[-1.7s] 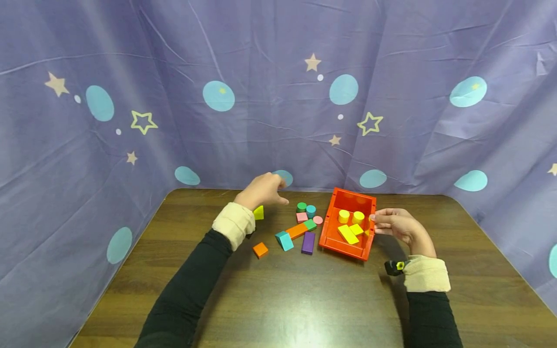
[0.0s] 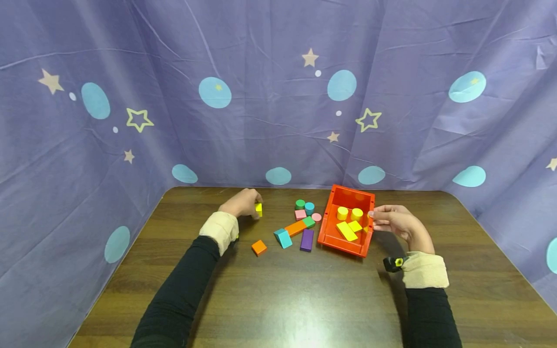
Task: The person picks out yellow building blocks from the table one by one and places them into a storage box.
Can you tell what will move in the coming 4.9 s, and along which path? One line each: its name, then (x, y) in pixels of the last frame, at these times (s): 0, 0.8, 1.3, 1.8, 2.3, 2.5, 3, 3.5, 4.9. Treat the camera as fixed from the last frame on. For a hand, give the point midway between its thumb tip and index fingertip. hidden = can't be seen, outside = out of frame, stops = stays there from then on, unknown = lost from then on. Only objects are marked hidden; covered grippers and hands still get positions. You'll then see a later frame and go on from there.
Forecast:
yellow cube block: (259, 210) (259, 211) (259, 210) (259, 210) (258, 210) (259, 210) (262, 210) (273, 205) (331, 193)
left hand: (253, 210) (254, 210) (255, 210) (254, 210) (254, 209) (255, 209) (259, 210) (270, 204) (327, 196)

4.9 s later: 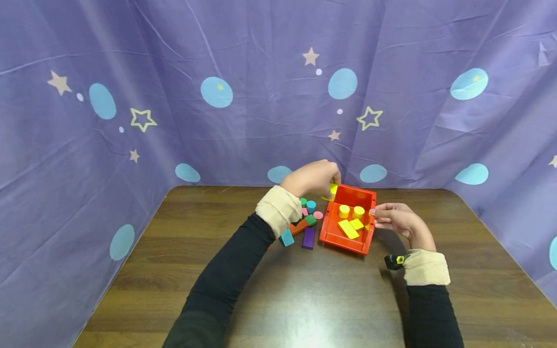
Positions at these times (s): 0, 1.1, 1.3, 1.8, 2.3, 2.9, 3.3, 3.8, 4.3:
yellow cube block: (332, 191) (347, 206) hidden hidden hidden hidden hidden hidden hidden
left hand: (328, 194) (345, 204) (346, 206) (344, 209) (346, 206) (350, 204) stops

